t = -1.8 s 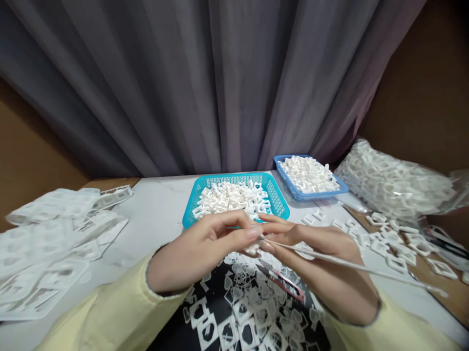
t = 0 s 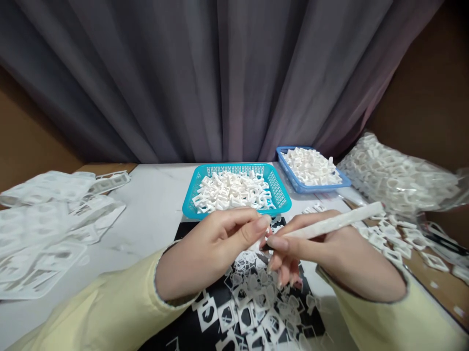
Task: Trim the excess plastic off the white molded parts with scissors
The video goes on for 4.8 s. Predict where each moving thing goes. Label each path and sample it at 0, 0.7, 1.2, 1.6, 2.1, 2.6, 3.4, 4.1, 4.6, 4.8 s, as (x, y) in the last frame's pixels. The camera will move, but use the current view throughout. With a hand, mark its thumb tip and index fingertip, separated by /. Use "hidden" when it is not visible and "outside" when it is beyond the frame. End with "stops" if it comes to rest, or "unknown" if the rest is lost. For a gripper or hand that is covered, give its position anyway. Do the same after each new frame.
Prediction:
long white-handled craft knife: (326, 226) (319, 228) (363, 251) (367, 258) (374, 269) (319, 298) (315, 295) (341, 286) (337, 288) (330, 289)
small white molded plastic part: (267, 232) (272, 232) (256, 246) (269, 218) (263, 222) (264, 224) (258, 235) stops
left hand: (270, 220)/(268, 252) (273, 227)/(269, 262) (272, 224)/(274, 255) (279, 229)/(263, 228) (271, 219)/(263, 221) (262, 225)/(266, 232) (263, 231)/(268, 236) (266, 230)/(268, 233) (266, 230)/(272, 232) (266, 229)/(274, 232)
right hand: (275, 244)/(271, 260) (271, 252)/(271, 266) (280, 250)/(270, 252) (280, 231)/(272, 235) (287, 238)/(282, 232) (285, 249)/(273, 263) (282, 249)/(278, 268) (295, 248)/(285, 256) (288, 252)/(277, 251) (287, 251)/(278, 257)

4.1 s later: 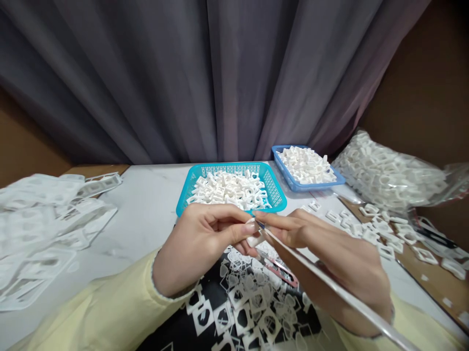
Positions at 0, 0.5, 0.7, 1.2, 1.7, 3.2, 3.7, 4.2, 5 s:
long white-handled craft knife: (333, 287) (330, 289) (323, 289) (293, 291) (333, 279) (351, 269) hidden hidden (309, 253)
small white molded plastic part: (194, 301) (194, 301) (194, 301) (194, 301) (194, 301) (194, 301) (199, 302) (202, 303) (236, 254)
left hand: (259, 230)/(261, 234) (259, 230)/(265, 233) (259, 229)/(267, 233) (255, 230)/(267, 229) (259, 229)/(265, 232) (229, 195)/(231, 189) (197, 283)/(185, 310) (197, 301)/(204, 298) (235, 252)/(234, 254)
right hand: (288, 249)/(277, 257) (281, 253)/(269, 252) (280, 251)/(271, 258) (273, 247)/(265, 258) (274, 241)/(273, 246) (285, 219)/(283, 226) unknown

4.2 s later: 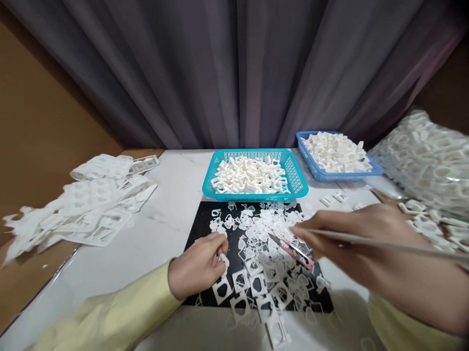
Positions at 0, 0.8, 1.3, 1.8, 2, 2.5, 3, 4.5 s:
long white-handled craft knife: hidden (326, 225) (313, 212) (333, 245) (326, 253) (320, 230) (333, 186) (324, 250)
small white molded plastic part: (223, 261) (251, 219) (248, 225) (245, 213) (247, 222) (238, 228) (282, 180) hidden
small white molded plastic part: (223, 290) (223, 290) (223, 290) (223, 290) (223, 290) (223, 290) (223, 290) (255, 229)
left hand: (219, 259)/(224, 258) (253, 220)/(252, 222) (251, 225)/(251, 222) (258, 228)/(249, 217) (260, 225)/(248, 226) (257, 215)/(253, 235) (233, 271)/(227, 253) (251, 228)/(253, 230)

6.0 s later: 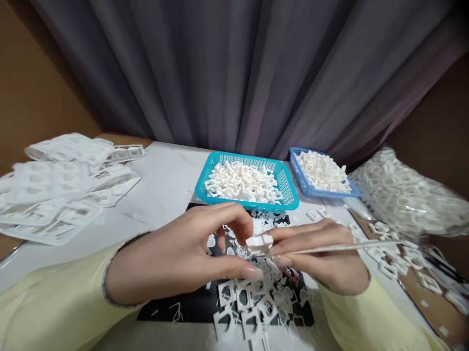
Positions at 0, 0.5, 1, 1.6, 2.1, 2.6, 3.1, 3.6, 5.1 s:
long white-handled craft knife: (333, 248) (351, 268) (352, 270) (350, 288) (326, 291) (308, 293) (286, 295) (336, 274) (345, 239)
small white molded plastic part: (259, 243) (251, 251) (255, 245) (259, 242) (259, 243) (257, 239) (255, 234) (257, 240) (263, 244)
left hand: (262, 272)/(248, 247) (268, 235)/(258, 246) (263, 220)/(260, 243) (262, 227)/(264, 251) (263, 228)/(266, 251) (263, 223)/(272, 240) (260, 216)/(254, 238) (261, 221)/(261, 241) (262, 234)/(265, 254)
right hand: (279, 262)/(269, 254) (279, 264)/(265, 256) (282, 252)/(268, 243) (298, 261)/(287, 254) (289, 266)/(281, 267) (286, 261)/(269, 255) (278, 259)/(259, 245) (288, 230)/(287, 240) (284, 256)/(278, 254)

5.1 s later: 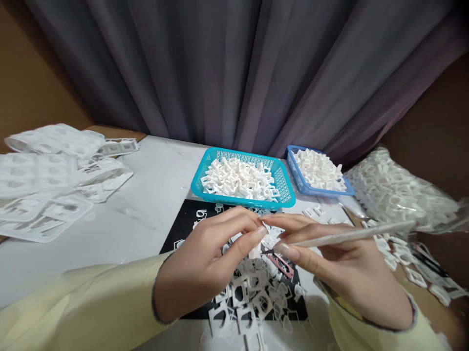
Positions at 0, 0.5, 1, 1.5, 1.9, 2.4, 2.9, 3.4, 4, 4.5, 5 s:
long white-handled craft knife: (344, 237) (371, 249) (344, 291) (312, 296) (296, 301) (321, 298) (306, 299) (273, 300) (314, 290) (294, 291) (322, 293)
small white molded plastic part: (260, 241) (268, 229) (257, 228) (255, 237) (250, 243) (254, 246) (252, 249) (249, 244) (254, 242) stops
left hand: (260, 231)/(263, 251) (272, 244)/(263, 231) (261, 228)/(261, 226) (255, 234)/(257, 238) (244, 238)/(258, 241) (260, 247)/(260, 248) (257, 244)/(256, 244) (256, 242)/(252, 240) (258, 245)/(257, 239) (258, 237)/(258, 239) (258, 238)/(259, 239)
right hand: (282, 254)/(276, 252) (287, 239)/(274, 236) (288, 257)/(285, 262) (282, 265)/(279, 283) (275, 263)/(257, 278) (283, 273)/(270, 273) (278, 267)/(260, 263) (276, 254)/(245, 236) (279, 259)/(283, 278) (269, 258)/(257, 257) (285, 265)/(283, 279)

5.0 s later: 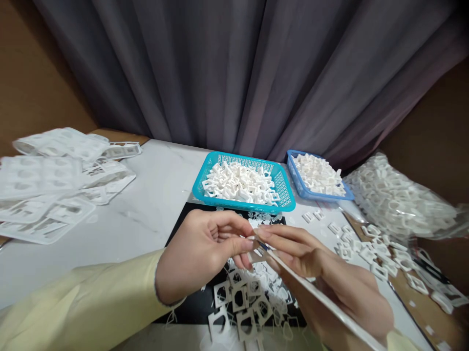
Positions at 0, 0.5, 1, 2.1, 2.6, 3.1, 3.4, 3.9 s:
long white-handled craft knife: (319, 295) (279, 296) (320, 292) hidden hidden hidden (342, 273) (340, 255)
small white molded plastic part: (222, 294) (222, 294) (222, 294) (222, 294) (225, 291) (233, 252) (254, 247) (254, 253)
left hand: (257, 241)/(258, 242) (255, 245)/(257, 242) (260, 250)/(258, 242) (229, 254)/(222, 261) (224, 283)/(223, 284) (236, 251)/(235, 247) (252, 243)/(245, 236) (255, 251)/(254, 247)
right hand: (283, 268)/(281, 282) (267, 260)/(250, 239) (278, 260)/(271, 263) unknown

